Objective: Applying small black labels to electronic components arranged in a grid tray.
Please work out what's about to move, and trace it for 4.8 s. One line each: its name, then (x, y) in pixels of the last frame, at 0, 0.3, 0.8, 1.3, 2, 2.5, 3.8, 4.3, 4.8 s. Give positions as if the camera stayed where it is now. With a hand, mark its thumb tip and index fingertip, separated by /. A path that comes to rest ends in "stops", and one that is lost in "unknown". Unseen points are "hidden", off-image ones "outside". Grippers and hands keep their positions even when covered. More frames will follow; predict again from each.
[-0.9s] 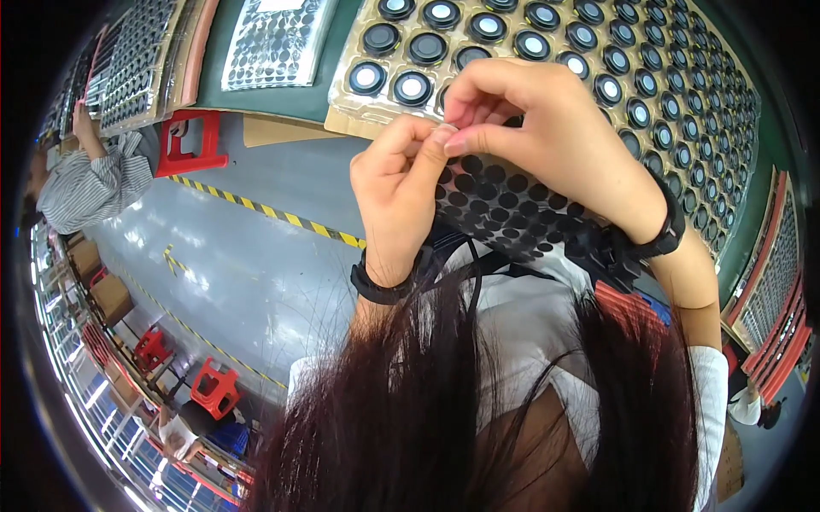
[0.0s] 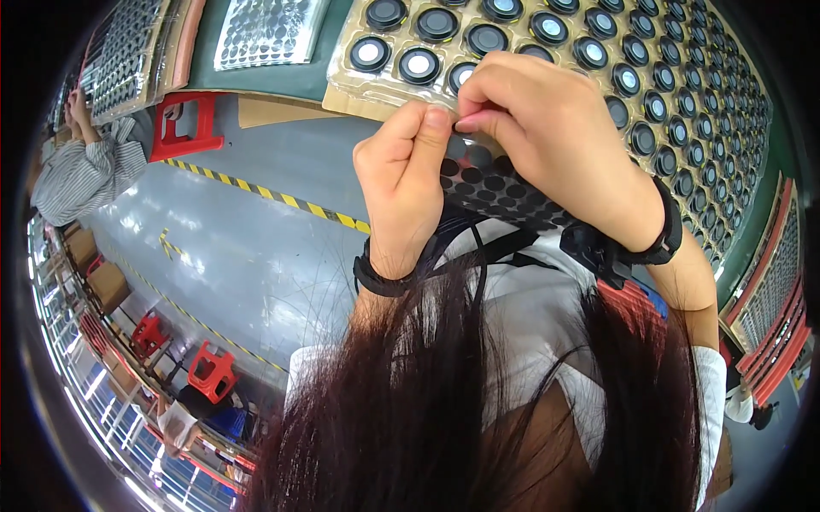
clear sheet of black dot labels: (493, 186) (481, 186) (480, 183) (481, 180) (448, 148) (483, 179) (421, 183) (416, 173) (419, 174)
small round black label: (460, 128) (462, 104) (465, 78) (465, 77) (460, 88) stops
left hand: (438, 104)/(453, 132) (417, 102)/(432, 123) (417, 101)/(432, 122) (419, 96)/(434, 116) (344, 100)/(362, 98) (455, 138)/(449, 132) (362, 124)/(364, 131) (360, 118)/(362, 125) (364, 118)/(364, 126)
right hand: (477, 117)/(485, 105) (479, 93)/(481, 73) (473, 75)/(489, 68) (474, 70)/(484, 53) (512, 145)/(519, 121) (498, 140)/(508, 124) (412, 63)/(425, 52) (407, 66)/(424, 55) (406, 50)/(424, 42)

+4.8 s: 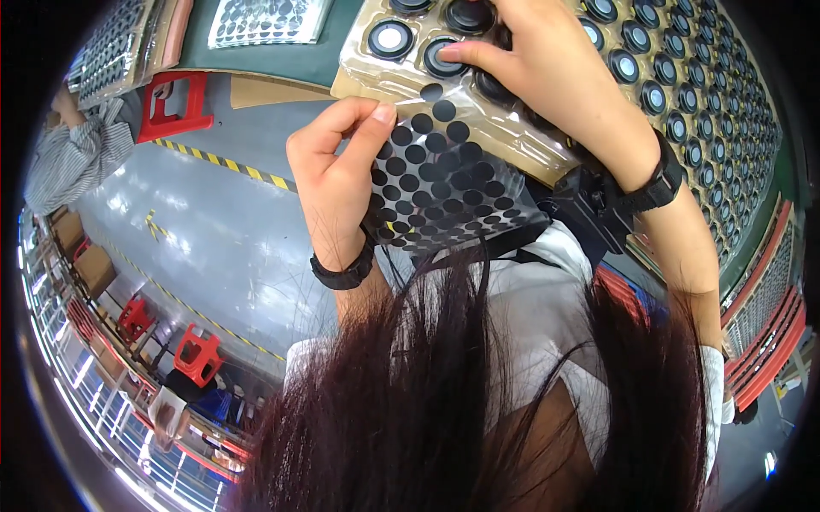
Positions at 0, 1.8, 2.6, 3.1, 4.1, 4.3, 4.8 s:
clear sheet of black dot labels: (446, 179) hidden (407, 194) stops
small round black label: (443, 56) (430, 70) stops
right hand: (454, 40)/(476, 35) (371, 43)/(387, 36) (377, 39)/(394, 29) (377, 37)/(395, 28) (383, 26)/(400, 14) (376, 35)/(391, 27) (374, 41)/(397, 29)

